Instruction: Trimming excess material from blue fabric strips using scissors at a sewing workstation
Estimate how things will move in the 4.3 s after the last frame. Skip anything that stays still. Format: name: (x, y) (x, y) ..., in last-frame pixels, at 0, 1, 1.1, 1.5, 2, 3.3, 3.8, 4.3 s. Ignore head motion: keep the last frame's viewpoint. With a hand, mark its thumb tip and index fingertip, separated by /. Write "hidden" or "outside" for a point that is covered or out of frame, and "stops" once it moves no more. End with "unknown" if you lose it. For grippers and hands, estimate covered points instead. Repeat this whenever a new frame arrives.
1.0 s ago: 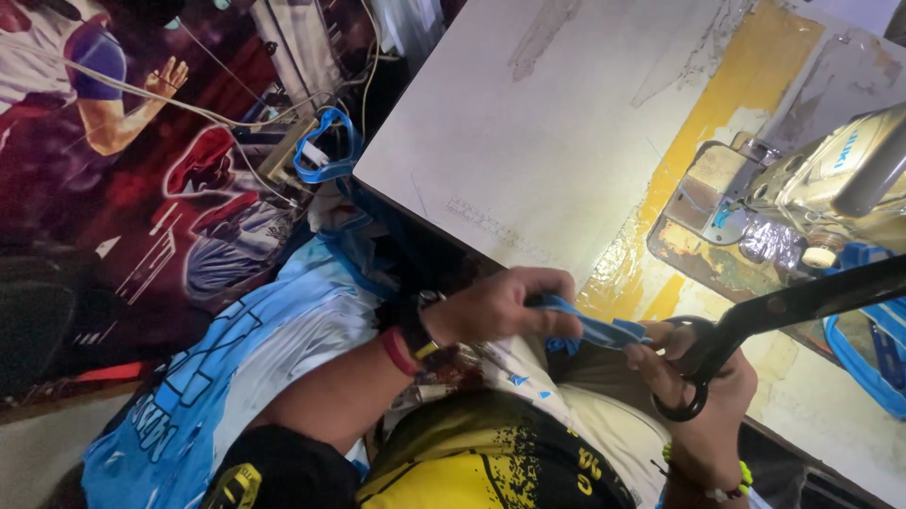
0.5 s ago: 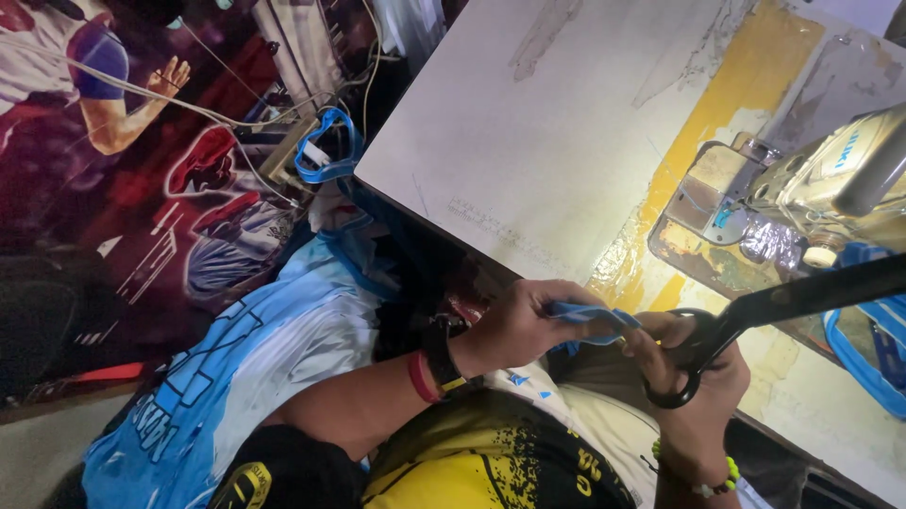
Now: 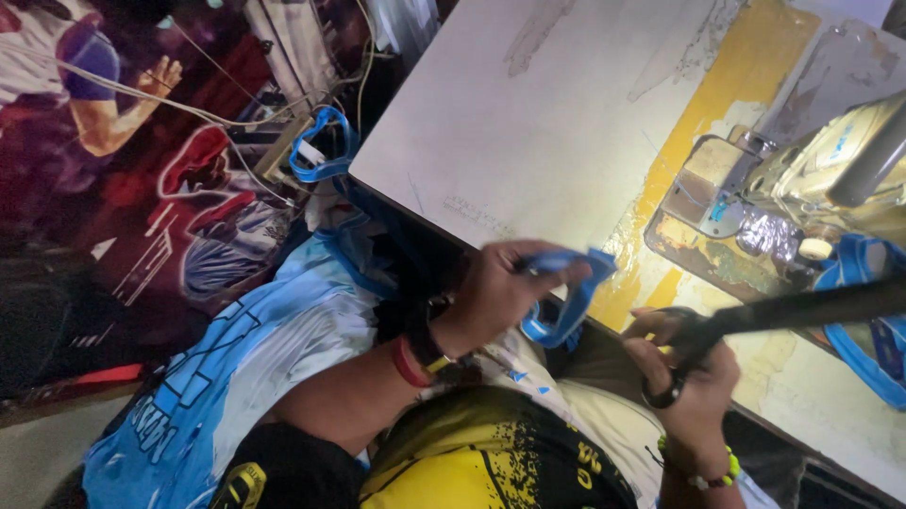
black scissors: (750, 318) (594, 302) (594, 302) (609, 310) (583, 304) (575, 307) (673, 368) (789, 368)
blue fabric strip with white stripe: (569, 287) (598, 229) (599, 229) (575, 205) (535, 193) (555, 212) (520, 260) (624, 316)
small blue fabric scrap: hidden hidden hidden hidden (590, 196) (590, 196) (616, 204) hidden
left hand: (580, 278)/(584, 263) (602, 217)/(598, 222) (604, 216)/(598, 223) (600, 191)/(588, 194) (553, 192)/(550, 183) (575, 208)/(568, 203) (603, 200)/(636, 187) (638, 302)/(646, 290)
right hand: (632, 338)/(650, 342) (557, 344)/(572, 349) (558, 344)/(573, 350) (557, 363)/(571, 359) (552, 371)/(570, 373) (554, 357)/(576, 376) (636, 421)/(663, 438) (753, 388)/(773, 429)

